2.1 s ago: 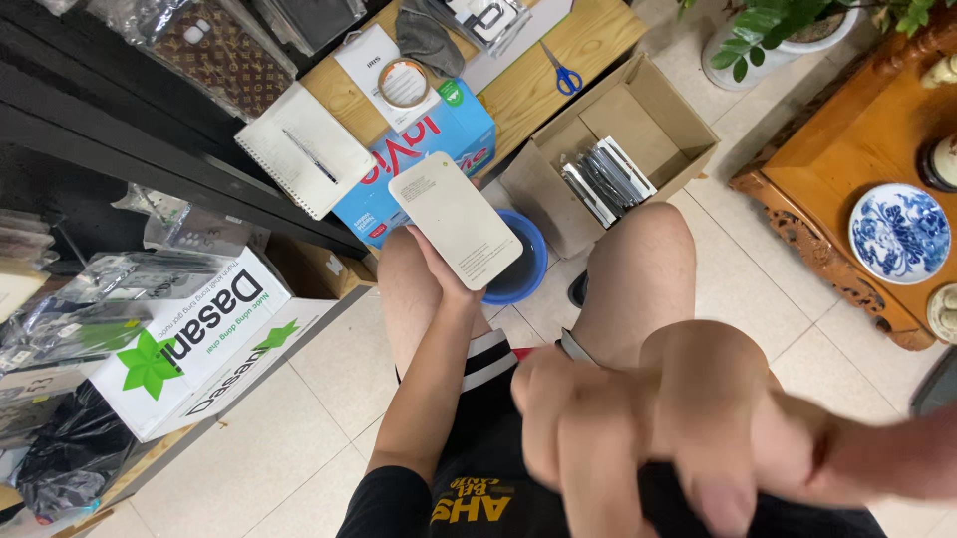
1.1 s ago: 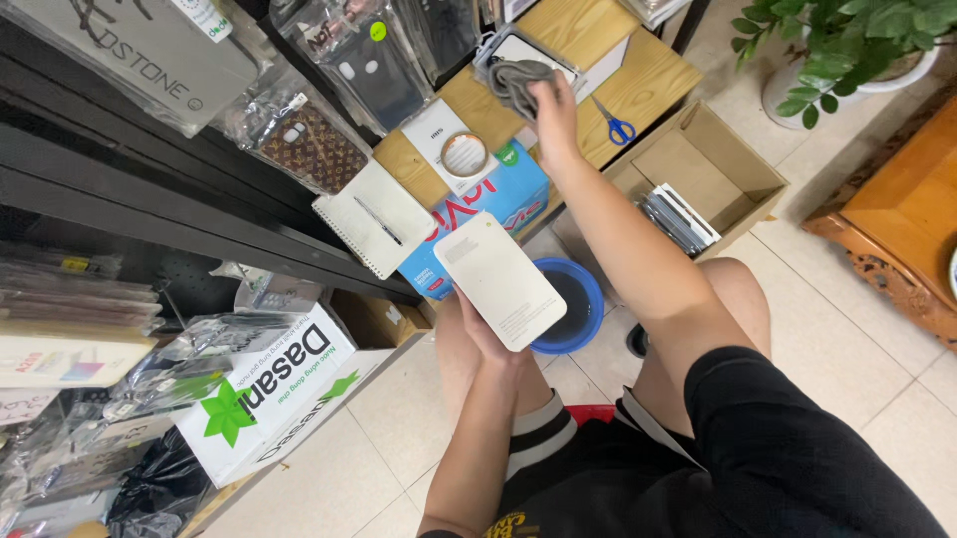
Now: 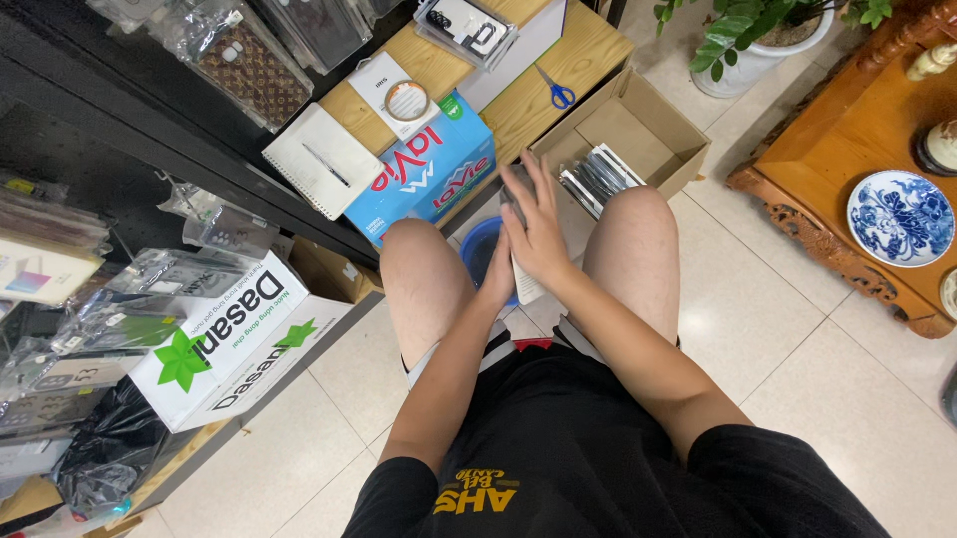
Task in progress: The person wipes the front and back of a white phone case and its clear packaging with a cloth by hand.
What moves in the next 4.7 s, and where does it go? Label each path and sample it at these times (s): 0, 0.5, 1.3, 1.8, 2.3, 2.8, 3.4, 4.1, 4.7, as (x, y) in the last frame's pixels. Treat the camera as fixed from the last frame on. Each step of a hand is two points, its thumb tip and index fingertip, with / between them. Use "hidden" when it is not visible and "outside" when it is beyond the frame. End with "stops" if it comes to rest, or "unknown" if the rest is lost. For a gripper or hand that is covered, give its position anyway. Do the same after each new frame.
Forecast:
white phone case in clear packaging: (525, 262) (516, 219) (504, 225) (521, 247) (531, 243) (518, 233) (536, 223) (521, 233) (547, 271)
gray cloth: (516, 191) (508, 229) (516, 257) (528, 227) (598, 212) (559, 246) (520, 251) (564, 245) (558, 209)
left hand: (507, 209)/(519, 199) (493, 225)/(502, 194) (484, 219)/(504, 204) (518, 227)/(527, 209) (507, 224)/(537, 230) (505, 216)/(502, 207) (541, 247)/(533, 209) (498, 225)/(524, 212) (538, 241)/(559, 225)
right hand: (506, 207)/(498, 169) (495, 252)/(481, 217) (525, 266)/(521, 232) (531, 219)/(527, 180) (659, 188)/(606, 180) (568, 235)/(573, 205) (514, 247)/(520, 200) (570, 239)/(579, 191) (559, 197)/(568, 149)

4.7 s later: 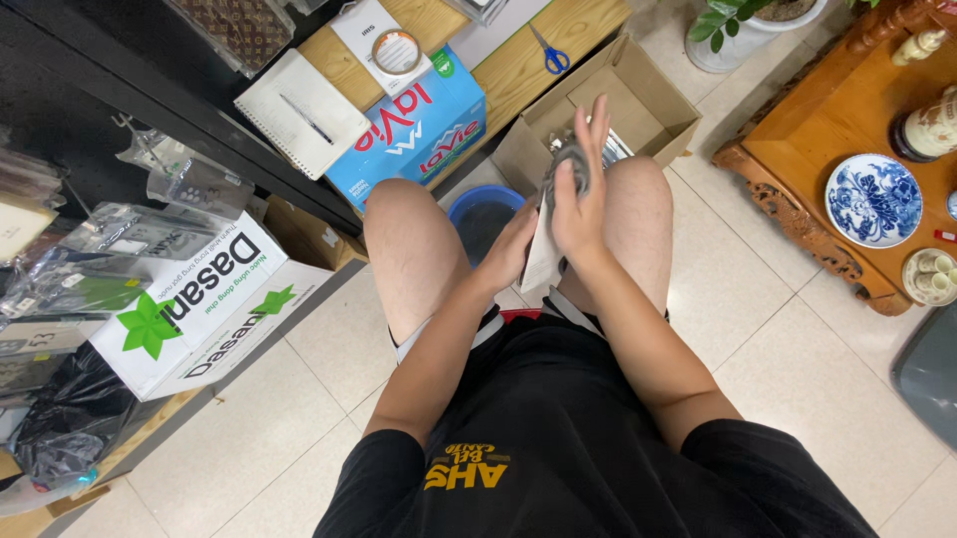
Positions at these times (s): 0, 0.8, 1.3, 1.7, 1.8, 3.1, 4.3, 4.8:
white phone case in clear packaging: (546, 239) (513, 197) (523, 189) (502, 178) (508, 184) (541, 200) (526, 251) (542, 237)
gray cloth: (568, 172) (546, 230) (572, 220) (551, 237) (553, 235) (628, 180) (565, 228) (589, 247)
left hand: (538, 207)/(559, 192) (516, 195)/(490, 162) (517, 187)/(513, 176) (502, 180)/(490, 177) (517, 188)/(500, 182) (535, 206)/(527, 192) (505, 274)/(547, 194) (547, 284)/(548, 192)
right hand: (566, 160)/(579, 109) (516, 239)/(531, 193) (543, 223)/(547, 198) (540, 232)/(555, 185) (540, 229)/(559, 180) (601, 162)/(617, 136) (526, 231)/(537, 193) (555, 245)/(561, 224)

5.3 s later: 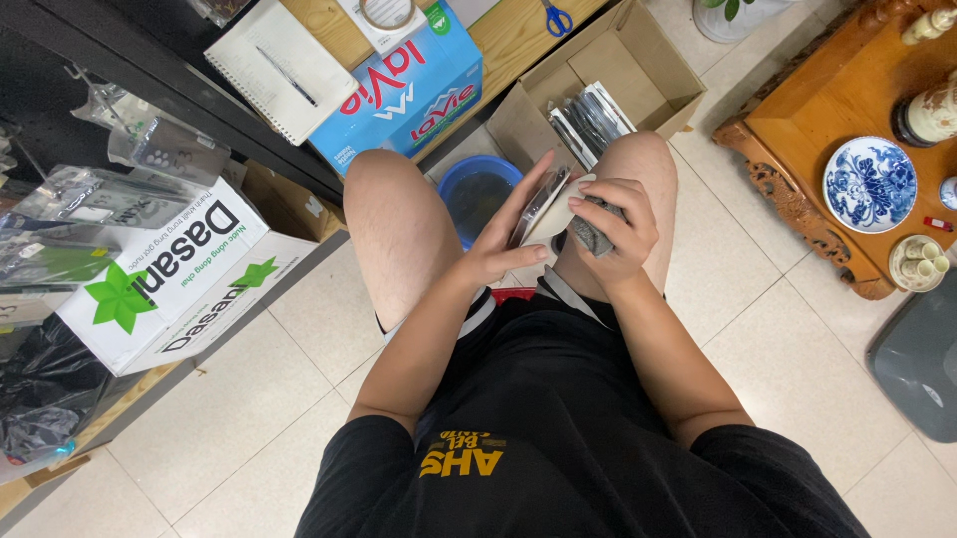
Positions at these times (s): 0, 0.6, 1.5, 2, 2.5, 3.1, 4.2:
white phone case in clear packaging: (547, 214) (527, 200) (526, 188) (518, 180) (500, 191) (468, 176) (491, 191)
gray cloth: (595, 227) (573, 224) (569, 212) (557, 201) (575, 128) outside outside
roll of tape: (386, 7) (386, 7) (386, 7) (386, 7) (386, 7) hidden outside
left hand: (554, 257)/(551, 157) (535, 237)/(543, 155) (532, 196)/(527, 180) (518, 189)/(514, 183) (498, 167)/(488, 167) (442, 151)/(442, 146) (479, 162)/(438, 127)
right hand: (566, 212)/(566, 201) (542, 215)/(546, 200) (541, 187)/(537, 184) (531, 178)/(525, 179) (549, 119)/(556, 94) outside (488, 59)/(489, 39)

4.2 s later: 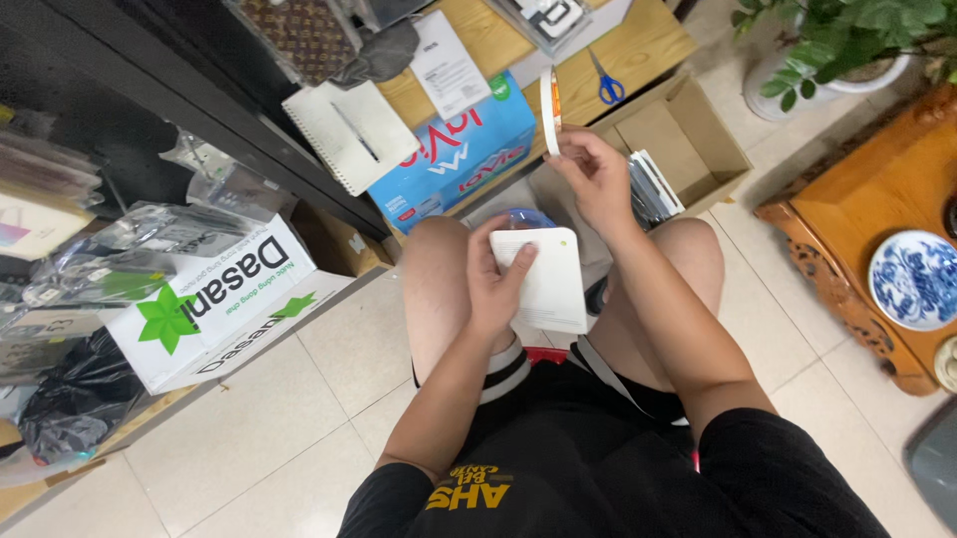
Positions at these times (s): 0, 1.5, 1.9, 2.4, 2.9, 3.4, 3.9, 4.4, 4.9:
white phone case in clear packaging: (541, 279) (594, 487) (579, 474) (584, 471) (553, 429) (543, 429) (561, 405) (473, 326) (460, 316)
roll of tape: (552, 111) (730, 471) (732, 477) (715, 451) (684, 391) (710, 449) (629, 357) (570, 192) (472, 13)
small white piece of tape: hidden hidden hidden hidden hidden (738, 290) (647, 285) (557, 167) (492, 81)
left hand: (533, 251)/(497, 214) (682, 436)/(706, 432) (684, 448)/(712, 442) (670, 423)/(700, 424) (658, 374)/(674, 371) (675, 431)/(691, 423) (609, 340)/(589, 355) (444, 239)/(482, 250) (414, 241)/(460, 259)
right hand: (550, 157)/(554, 138) (715, 429)/(726, 427) (730, 439)/(734, 432) (752, 442)/(774, 444) (698, 375)/(697, 382) (740, 284)/(737, 288) (635, 356)/(646, 288) (576, 211)/(568, 174) (526, 89)/(493, 76)

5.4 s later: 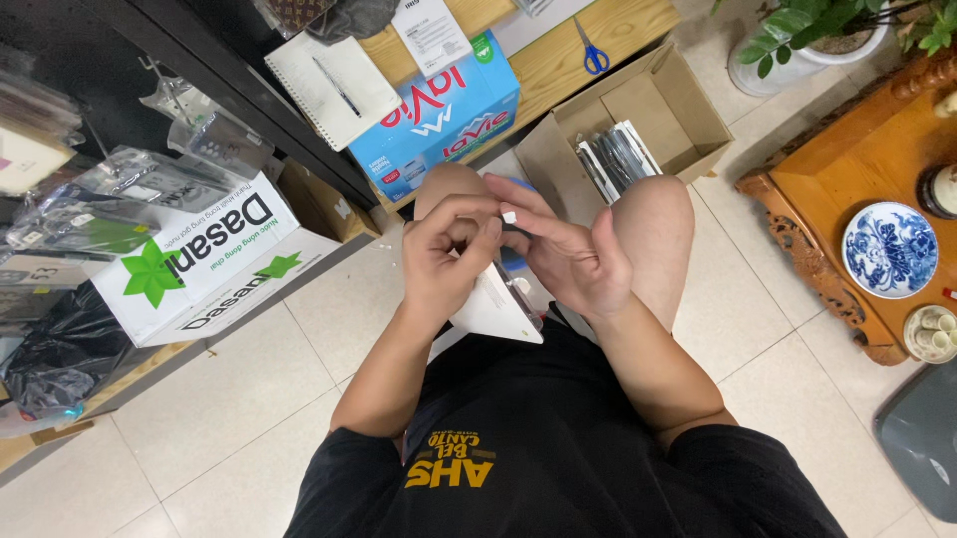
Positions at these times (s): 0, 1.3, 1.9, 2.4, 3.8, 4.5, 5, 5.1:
white phone case in clear packaging: (493, 302) (509, 347) (510, 346) (510, 343) (509, 339) (507, 344) stops
small white piece of tape: (508, 217) (536, 254) (550, 241) (536, 252) (538, 244) (551, 265) (551, 278) (550, 282)
left hand: (499, 224)/(503, 212) (535, 263)/(536, 264) (530, 263)/(535, 258) (532, 262)/(534, 259) (528, 265)/(538, 256) (534, 280)/(551, 270) (532, 280)/(547, 279) (533, 284)/(546, 286)
right hand: (615, 215)/(501, 212) (607, 268)/(533, 247) (620, 262)/(547, 234) (616, 270)/(536, 245) (560, 269)/(561, 258) (562, 263)/(556, 271) (560, 273)/(555, 281) (562, 279)/(555, 291)

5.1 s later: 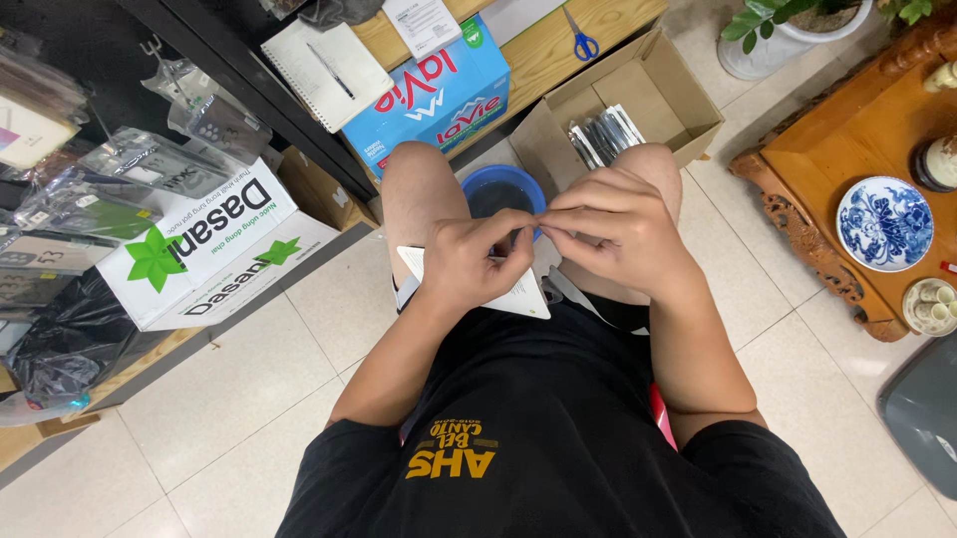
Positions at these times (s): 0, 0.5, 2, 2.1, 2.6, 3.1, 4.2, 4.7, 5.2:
white phone case in clear packaging: (493, 291) (502, 298) (513, 250) (520, 257) (532, 260) (527, 254) (522, 250) (514, 245) (511, 248)
small white piece of tape: (537, 221) (549, 211) (536, 263) (544, 261) (583, 270) (558, 266) (541, 292) (543, 299) (543, 310)
left hand: (521, 226)/(533, 228) (527, 233)/(549, 219) (499, 208)/(482, 166) (530, 234)/(500, 179) (545, 253)/(528, 224) (528, 243)/(526, 264) (504, 285)/(526, 287) (521, 295)/(533, 299) (526, 300)/(530, 309)
right hand: (547, 215)/(541, 227) (551, 207)/(553, 215) (543, 262)/(541, 264) (553, 260)/(551, 260) (593, 269)/(589, 267) (569, 264)/(564, 270) (568, 285)/(553, 290) (565, 290)/(562, 298) (558, 295)/(572, 309)

